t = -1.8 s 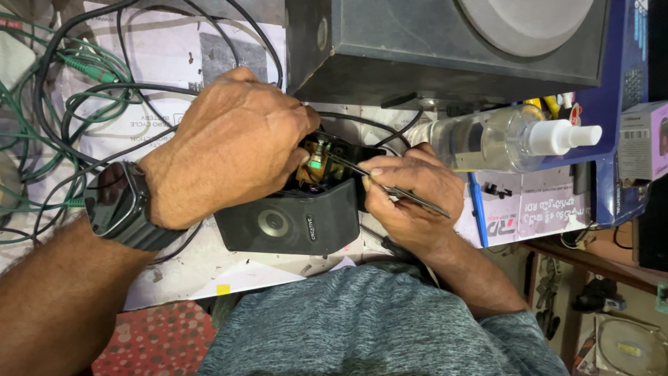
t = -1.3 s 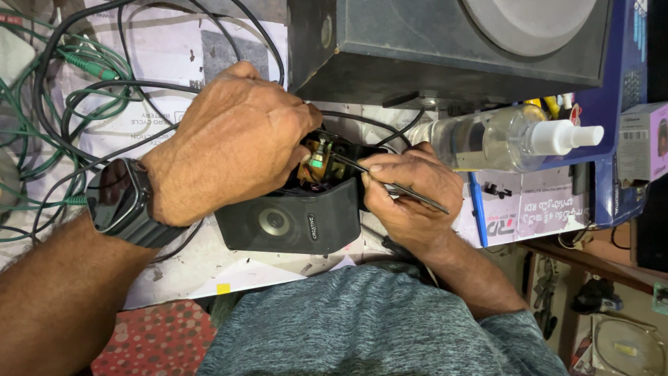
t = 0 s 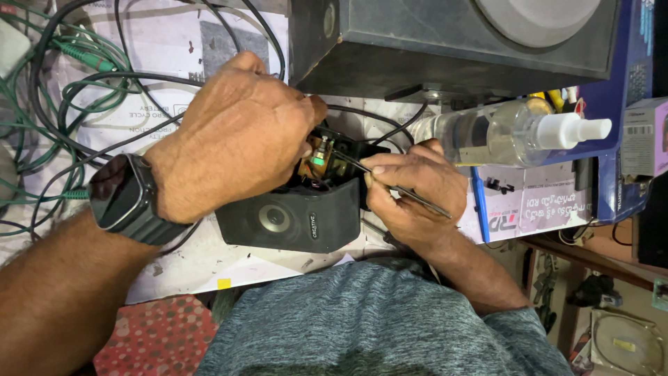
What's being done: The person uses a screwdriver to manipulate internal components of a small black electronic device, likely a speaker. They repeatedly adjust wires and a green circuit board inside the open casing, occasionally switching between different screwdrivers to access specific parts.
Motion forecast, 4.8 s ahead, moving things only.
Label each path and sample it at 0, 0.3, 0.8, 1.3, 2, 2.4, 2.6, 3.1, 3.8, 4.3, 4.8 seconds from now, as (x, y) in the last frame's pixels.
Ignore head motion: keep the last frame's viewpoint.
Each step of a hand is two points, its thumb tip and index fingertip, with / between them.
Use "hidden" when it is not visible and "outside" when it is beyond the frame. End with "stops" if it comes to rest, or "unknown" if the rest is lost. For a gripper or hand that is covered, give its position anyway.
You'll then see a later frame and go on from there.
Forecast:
metal tweezers: (392, 186) (392, 192) (393, 192) (391, 193) (393, 194) (389, 199) (390, 199) (394, 198) (405, 204) (486, 237) (402, 205)
small black Creative speaker: (293, 203) (293, 206) (292, 206) (292, 206) (292, 208) (291, 210) (291, 210) (294, 209) (292, 207) (302, 205) (307, 200)
small circuit board with green potentiometer: (318, 161) (319, 164) (319, 164) (320, 163) (327, 159) (326, 163) (326, 163) (337, 172) (335, 171) (338, 168) (340, 164)
left hand: (298, 135)/(305, 124) (288, 149)/(295, 129) (293, 143)/(297, 126) (296, 142)/(302, 123) (310, 166)/(311, 125) (313, 174)/(311, 134) (317, 175)/(326, 126) (324, 168)/(315, 162) stops
right hand: (369, 174)/(383, 176) (372, 180)/(382, 182) (372, 180)/(382, 182) (369, 181)/(382, 183) (370, 180)/(381, 183) (365, 185)/(377, 189) (367, 185)/(379, 190) (371, 183)/(382, 189) (382, 192)/(398, 193) (471, 238)/(490, 220) (409, 223)/(411, 185)

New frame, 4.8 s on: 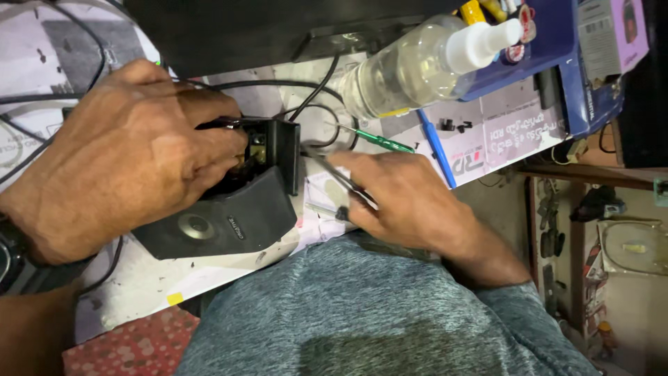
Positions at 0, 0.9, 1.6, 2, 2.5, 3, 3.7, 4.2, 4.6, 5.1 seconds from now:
metal tweezers: (344, 182) (330, 202) stops
green screwdriver: (378, 140) (388, 195) (296, 157) (297, 152) (280, 155) (268, 159) stops
small black Creative speaker: (217, 205) (208, 214) (199, 219) (195, 221) (194, 224) (193, 225) (193, 225) (194, 225) (194, 224) (201, 221)
small circuit board with green potentiometer: (248, 157) (234, 165) (232, 169) (225, 169) (224, 168) (222, 169) (222, 169) (223, 169) (223, 169) (229, 166)
left hand: (229, 164)/(219, 155) (220, 171)/(219, 158) (216, 177)/(208, 164) (217, 176)/(217, 156) (208, 167)/(197, 120) (204, 166)/(198, 115) (208, 169)/(200, 113) (205, 166)/(203, 116) (203, 164)/(204, 128) (210, 168)/(208, 117)
right hand: (355, 200)/(344, 160) (384, 199)/(385, 176) (311, 163)/(322, 138) (309, 159)/(321, 131) (298, 161)/(298, 132) (283, 160)/(274, 132) (281, 157)/(271, 131) (277, 155)/(277, 133) (274, 155)/(274, 130) (274, 153)/(279, 125)

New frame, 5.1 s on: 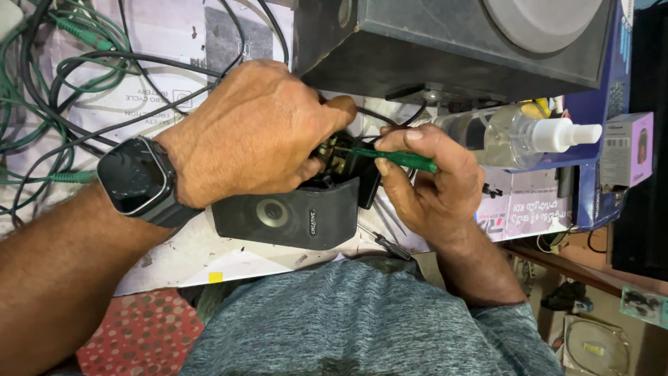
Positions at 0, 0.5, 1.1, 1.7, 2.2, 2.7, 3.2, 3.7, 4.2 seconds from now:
left hand: (312, 157)/(328, 113) (320, 156)/(323, 142) stops
right hand: (377, 158)/(417, 134) (376, 155)/(416, 134) (376, 155)/(412, 132) (374, 154)/(412, 129) (367, 157)/(405, 135) (366, 161)/(396, 134) (367, 156)/(402, 134) (363, 154)/(402, 129) (359, 160)/(388, 133)

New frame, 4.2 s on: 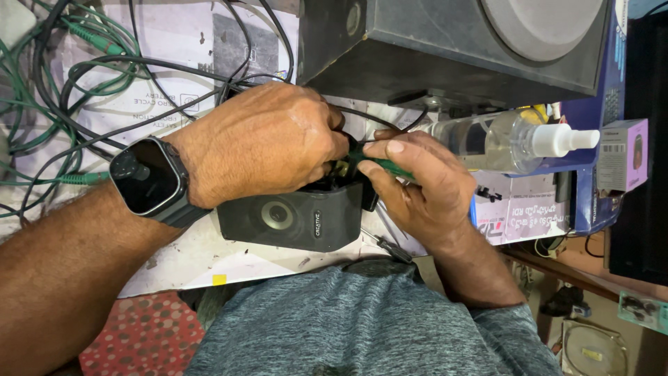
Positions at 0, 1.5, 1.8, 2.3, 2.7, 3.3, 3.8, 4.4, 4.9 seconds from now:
green screwdriver: (386, 165) (388, 164) (385, 165) (383, 166) (381, 166) (367, 171) (359, 169) (351, 168) (362, 162)
left hand: (325, 162)/(326, 150) (320, 156)/(336, 121) (323, 160)/(324, 99) stops
right hand: (364, 164)/(393, 138) (370, 162)/(398, 138) (370, 162)/(394, 139) (366, 165)/(390, 141) (368, 164)/(387, 145) (359, 174)/(365, 147) (358, 171)/(361, 152) (355, 169)/(366, 151) (359, 169)/(363, 142)

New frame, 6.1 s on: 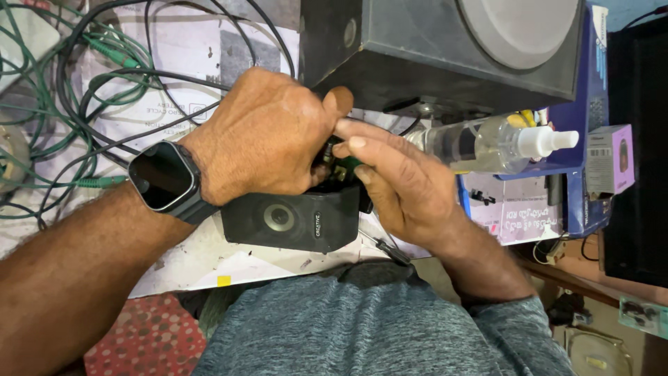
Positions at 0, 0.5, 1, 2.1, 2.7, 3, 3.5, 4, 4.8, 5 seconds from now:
green screwdriver: (353, 163) (360, 161) (368, 159) hidden (475, 187) (529, 231) (524, 217) (478, 201) (388, 179) (357, 168)
small black Creative speaker: (294, 207) (295, 204) (297, 203) (298, 203) (304, 199) (305, 196) (288, 196) (298, 192) (302, 196) (300, 198)
left hand: (327, 163)/(329, 107) (327, 161)/(327, 107) (326, 159)/(332, 103) (329, 161)/(329, 107) (309, 157)/(326, 111) (307, 153)/(324, 125) (300, 129)/(316, 123) (302, 133)/(316, 118) (285, 127)/(306, 116) (284, 124)/(306, 113)
right hand: (357, 172)/(359, 144) (368, 168)/(365, 151) (366, 158)/(370, 129) (371, 166)/(357, 154) (474, 187)/(521, 162) (534, 238)/(560, 217) (505, 215)/(512, 202) (474, 207)/(475, 195) (372, 173)/(371, 164) (357, 162)/(345, 149)

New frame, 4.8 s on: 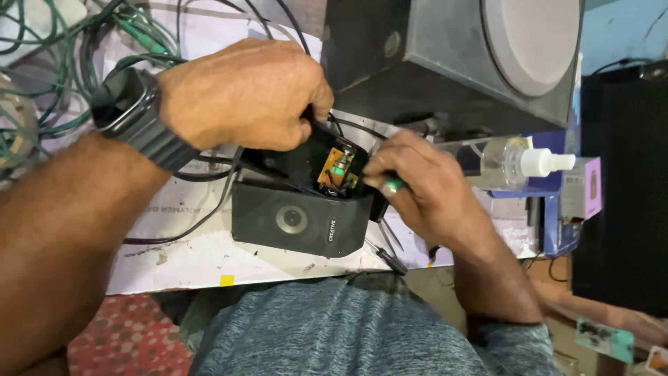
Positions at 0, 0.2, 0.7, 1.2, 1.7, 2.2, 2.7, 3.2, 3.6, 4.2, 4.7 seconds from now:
green screwdriver: (392, 187) (362, 173) (416, 160) (422, 150) (404, 194) (386, 202) (355, 213) (347, 206) (346, 207) (356, 210) (364, 207)
small black Creative speaker: (303, 196) (301, 198) (298, 203) (298, 203) (299, 200) (293, 199) (294, 201) (289, 201) (291, 198) (292, 201) (292, 204)
left hand: (295, 123)/(316, 115) (295, 121)/(317, 113) (360, 150)/(367, 143) (363, 147)/(358, 148) (305, 127)/(303, 117) (308, 133)/(311, 127) (301, 130)/(305, 126) (309, 131)/(315, 121) (310, 126)/(311, 119) (315, 127)/(317, 116) (322, 132)/(322, 115)
right hand: (377, 179)/(379, 170) (361, 168)/(353, 152) (372, 154)/(388, 149) (374, 142)/(386, 141) (380, 189)/(385, 179) (382, 187)/(367, 176) (356, 197)/(336, 184) (351, 193)/(326, 179) (345, 189)/(333, 177) (353, 189)/(328, 177) (353, 186)/(332, 174)

